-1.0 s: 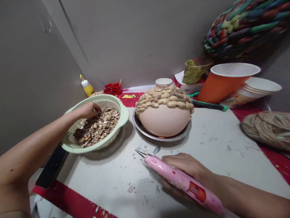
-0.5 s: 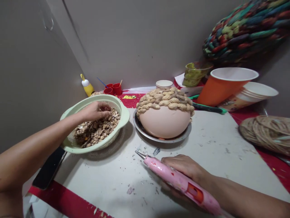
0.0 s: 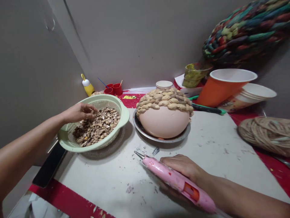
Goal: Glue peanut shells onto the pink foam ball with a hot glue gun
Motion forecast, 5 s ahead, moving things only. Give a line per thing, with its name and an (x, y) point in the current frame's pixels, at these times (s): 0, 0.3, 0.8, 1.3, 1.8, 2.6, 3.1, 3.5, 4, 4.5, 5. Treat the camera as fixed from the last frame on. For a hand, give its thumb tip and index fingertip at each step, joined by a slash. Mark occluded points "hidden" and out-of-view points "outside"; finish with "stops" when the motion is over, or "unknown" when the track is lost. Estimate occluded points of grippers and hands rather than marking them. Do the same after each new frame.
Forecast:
pink hot glue gun: (174, 180) (175, 180) (173, 181) (173, 181) (172, 181) (171, 181) (171, 182) (184, 176) (228, 154) (207, 137) (200, 140)
peanut shell: hidden hidden hidden hidden hidden hidden (92, 118) (93, 112) (186, 160) (183, 152) (177, 147)
left hand: (97, 117)/(99, 114) (93, 114)/(94, 109) (95, 116)/(97, 111) (94, 115)/(95, 111) (96, 121)/(95, 120) (96, 123)/(96, 121) (96, 121)/(97, 119) (93, 114)/(94, 110) (188, 162)/(184, 155) (184, 154)/(178, 147) (176, 150)/(170, 142)
right hand: (163, 183)/(174, 182) (163, 184)/(174, 181) (161, 184)/(174, 182) (163, 183)/(175, 182) (165, 185)/(177, 184) (167, 187)/(176, 184) (168, 189)/(176, 183) (161, 181)/(173, 180) (190, 165)/(181, 150) (186, 149)/(186, 150) (182, 149)/(190, 154)

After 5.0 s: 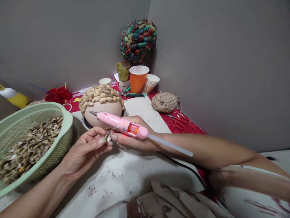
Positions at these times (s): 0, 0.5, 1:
peanut shell: (108, 137) (109, 141) (110, 145)
left hand: (107, 140)/(104, 135) (109, 145)/(105, 140) (110, 147)/(107, 141)
right hand: (110, 137)/(118, 138) (111, 146)/(120, 140) (111, 143)/(111, 142)

